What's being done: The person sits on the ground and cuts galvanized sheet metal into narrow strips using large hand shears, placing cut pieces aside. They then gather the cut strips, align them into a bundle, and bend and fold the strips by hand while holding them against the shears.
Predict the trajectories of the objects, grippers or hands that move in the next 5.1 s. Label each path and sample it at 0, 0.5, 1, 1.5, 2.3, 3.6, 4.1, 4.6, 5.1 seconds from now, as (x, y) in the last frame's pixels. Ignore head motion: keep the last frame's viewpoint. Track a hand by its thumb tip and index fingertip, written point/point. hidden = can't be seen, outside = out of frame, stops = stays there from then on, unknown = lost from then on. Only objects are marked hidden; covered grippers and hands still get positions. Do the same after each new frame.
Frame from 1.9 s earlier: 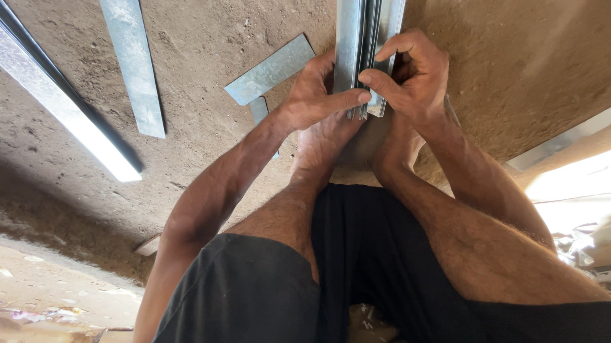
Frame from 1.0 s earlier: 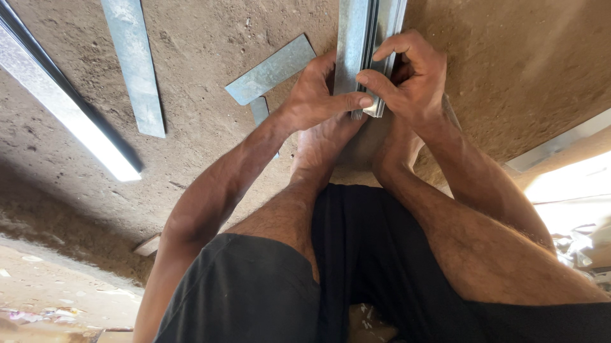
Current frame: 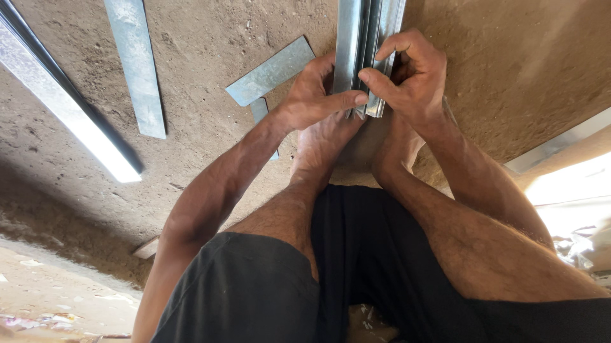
bundle of short metal strips: (367, 52) (367, 52) (368, 50) (376, 49) (379, 49) outside outside outside (268, 2)
short metal strip: hidden hidden hidden hidden hidden (284, 16) (284, 16) outside hidden
left hand: (364, 101)/(365, 66) (363, 99)/(364, 68) (362, 99)/(365, 73) (370, 100)/(370, 62) (366, 96)/(362, 43) (266, 16)/outside outside (243, 9)/outside (295, 45)/outside
right hand: (364, 69)/(383, 54) (361, 75)/(380, 56) (361, 71)/(380, 54) (359, 77)/(371, 62) (358, 75)/(373, 63) outside outside outside (306, 96)/(299, 35)

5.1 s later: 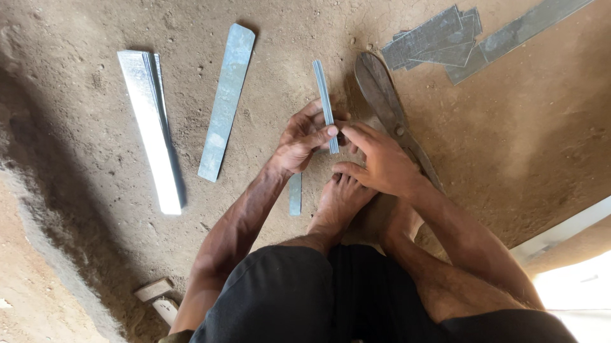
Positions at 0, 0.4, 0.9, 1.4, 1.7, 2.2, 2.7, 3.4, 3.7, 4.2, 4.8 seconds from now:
bundle of short metal strips: (326, 105) (359, 145) (358, 154) (363, 148) (365, 116) (260, 37) (256, 38) (268, 47) stops
long galvanized metal strips: (525, 29) (525, 29) (525, 29) (525, 29) (525, 29) outside outside (579, 57) (572, 64) (550, 65) (558, 66)
left hand: (333, 132)/(335, 99) (357, 160)/(366, 121) (356, 156)/(373, 126) (360, 155)/(360, 133) (352, 128)/(351, 114) (255, 76)/(233, 45) (255, 75)/(225, 35) (436, 159)/(437, 138) (434, 166)/(449, 151) (435, 171)/(455, 153) (436, 172)/(454, 154)
right hand: (336, 166)/(338, 126) (358, 163)/(357, 123) (355, 159)/(348, 130) (347, 159)/(355, 137) (379, 130)/(389, 92) (513, 8)/outside (550, 25)/(548, 27) (445, 136)/(447, 134) (452, 139)/(465, 132) (454, 145)/(474, 121) (454, 146)/(474, 124)

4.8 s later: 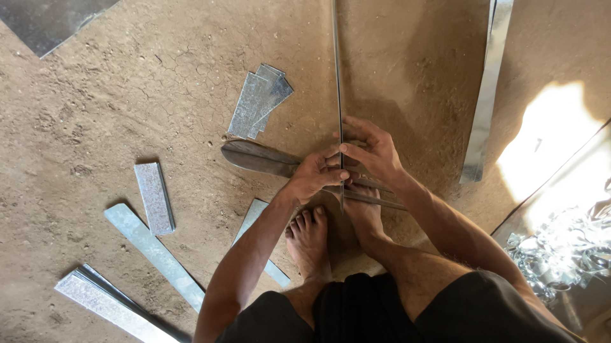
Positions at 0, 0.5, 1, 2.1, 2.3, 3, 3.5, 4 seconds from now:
long galvanized metal strips: (338, 67) (340, 41) (340, 36) (329, 29) (328, 29) (336, 27) (341, 23) outside
single long galvanized metal strip: hidden hidden hidden (408, 15) (443, 1) (445, 6) stops
left hand: (347, 176)/(352, 149) (343, 176)/(348, 150) (340, 167)/(344, 152) (326, 140)/(324, 136) (325, 142)/(320, 131) (331, 129)/(329, 118) (335, 133)/(333, 118) (337, 134)/(332, 123)
right hand: (344, 147)/(345, 120) (344, 148)/(343, 122) (344, 142)/(346, 118) (407, 100)/(404, 102) (425, 100)/(426, 101) (331, 185)/(332, 165) (333, 203)/(332, 172) (332, 175)/(333, 161)

